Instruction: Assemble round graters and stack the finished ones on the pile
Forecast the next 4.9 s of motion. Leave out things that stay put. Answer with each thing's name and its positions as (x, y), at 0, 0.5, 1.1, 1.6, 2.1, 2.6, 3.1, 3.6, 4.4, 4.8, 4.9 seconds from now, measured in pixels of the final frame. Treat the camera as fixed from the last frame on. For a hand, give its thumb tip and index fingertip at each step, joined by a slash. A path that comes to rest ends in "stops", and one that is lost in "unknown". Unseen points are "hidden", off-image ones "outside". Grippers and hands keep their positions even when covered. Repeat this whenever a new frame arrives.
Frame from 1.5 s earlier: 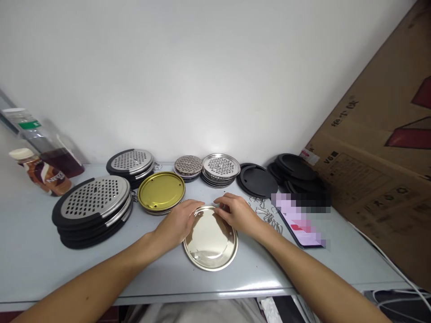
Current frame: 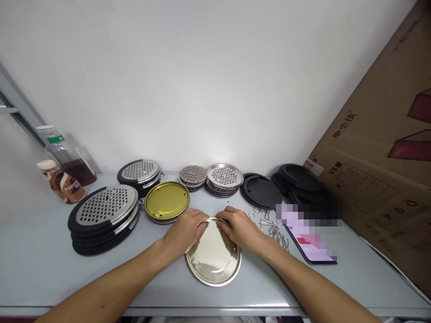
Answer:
small perforated metal disc: (193, 174) (193, 174) (194, 174) (193, 180) (216, 251) (213, 247) (211, 247) stops
left hand: (206, 222)/(212, 222) (201, 198)/(202, 185) (200, 183)/(190, 174) (194, 195)/(186, 183) (205, 283)/(213, 244) (205, 244)/(206, 229) (198, 224)/(207, 225) (195, 225)/(208, 225) (195, 225)/(209, 223) (210, 247)/(212, 220) (211, 251)/(213, 221)
right hand: (221, 220)/(215, 222) (222, 220)/(215, 220) (222, 220)/(216, 221) (227, 211)/(221, 210) (229, 209)/(224, 207) (221, 243)/(214, 218) (221, 267)/(209, 224) (225, 270)/(207, 221) (224, 270)/(208, 222) (221, 268)/(209, 222) (220, 268)/(208, 222)

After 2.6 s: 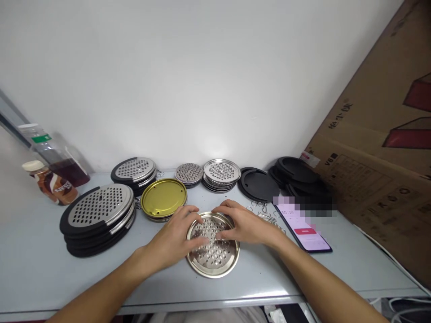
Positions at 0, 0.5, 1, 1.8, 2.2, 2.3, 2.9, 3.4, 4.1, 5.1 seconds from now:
left hand: (203, 240)/(203, 225) (196, 220)/(205, 221) (193, 221)/(206, 221) (193, 222)/(207, 219) (209, 243)/(210, 216) (209, 247)/(211, 217) (209, 250)/(212, 218) (209, 245)/(212, 217) (209, 245)/(210, 213) (208, 246)/(208, 215)
right hand: (219, 238)/(212, 213) (220, 261)/(207, 220) (224, 265)/(204, 217) (222, 264)/(206, 218) (219, 263)/(206, 218) (219, 263)/(206, 218) (219, 261)/(207, 218) (214, 249)/(207, 217) (216, 237)/(210, 209) (230, 182)/(226, 183)

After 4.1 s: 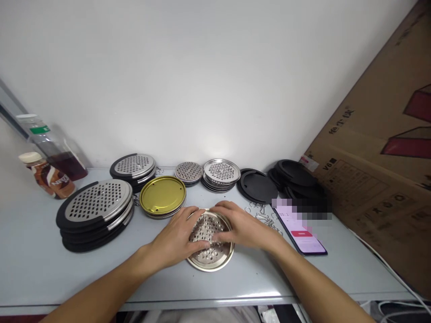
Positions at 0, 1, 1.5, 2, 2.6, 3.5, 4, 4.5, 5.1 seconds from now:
rimmed perforated silver cover: (222, 170) (220, 172) (235, 167) (214, 224) (208, 236) (206, 237) (207, 238) (205, 234) (206, 233)
left hand: (207, 244)/(208, 213) (205, 245)/(206, 214) (206, 250)/(205, 209) (199, 260)/(194, 193) (192, 269)/(203, 210) (189, 270)/(202, 211) (192, 270)/(201, 216) (199, 280)/(205, 216) (199, 275)/(207, 218)
right hand: (214, 236)/(208, 208) (230, 182)/(225, 183) (256, 173)/(255, 172) (228, 198)/(227, 202) (222, 208)/(218, 215) (231, 268)/(208, 212) (229, 269)/(211, 216) (224, 266)/(210, 213) (243, 191)/(245, 184)

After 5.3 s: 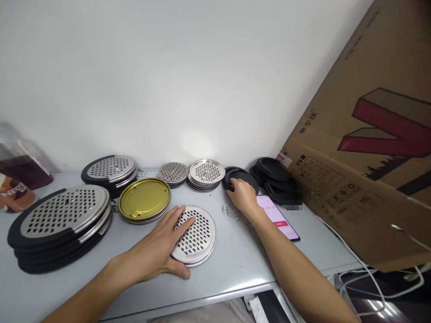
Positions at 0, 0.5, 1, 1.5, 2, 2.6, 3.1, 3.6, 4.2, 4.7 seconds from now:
rimmed perforated silver cover: (193, 233) (193, 233) (193, 233) (192, 229) (193, 227) (195, 226) (197, 226) (196, 228) (205, 200) hidden
round black plastic holder: (242, 181) (253, 176) (256, 249) (233, 237) (206, 230) (205, 228) (206, 228) (202, 230) (207, 217) (195, 240)
right hand: (230, 190)/(231, 186) (255, 188)/(254, 179) (288, 241)/(271, 230) (259, 235)/(244, 222) (224, 253)/(208, 204) (219, 252)/(206, 199) (216, 254)/(203, 202) (217, 260)/(202, 203) (213, 216)/(209, 211) (244, 187)/(239, 183)

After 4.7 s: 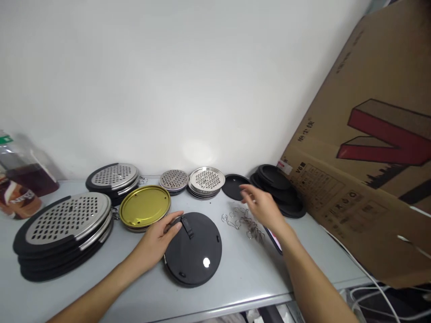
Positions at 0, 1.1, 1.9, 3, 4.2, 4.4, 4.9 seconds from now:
left hand: (183, 222)/(185, 213) (194, 265)/(196, 222) (190, 285)/(199, 234) unknown
right hand: (244, 194)/(239, 190) (268, 196)/(261, 186) (300, 213)/(296, 205) (299, 227)/(295, 214) (298, 227)/(293, 215) (298, 227)/(294, 215) (282, 231)/(277, 214)

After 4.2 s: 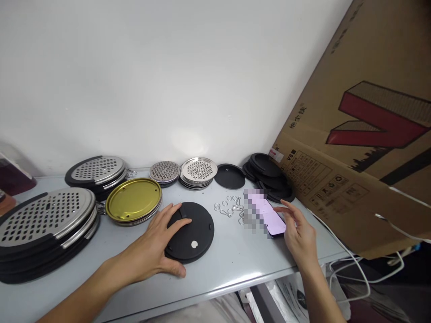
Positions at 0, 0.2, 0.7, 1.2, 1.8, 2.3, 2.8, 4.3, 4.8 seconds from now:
right hand: (286, 212)/(282, 201) (286, 212)/(283, 201) (271, 216)/(267, 201) (290, 213)/(285, 204) (289, 219)/(286, 208) (295, 220)/(289, 212) (291, 227)/(284, 217) (289, 225)/(286, 210) (298, 233)/(290, 223)

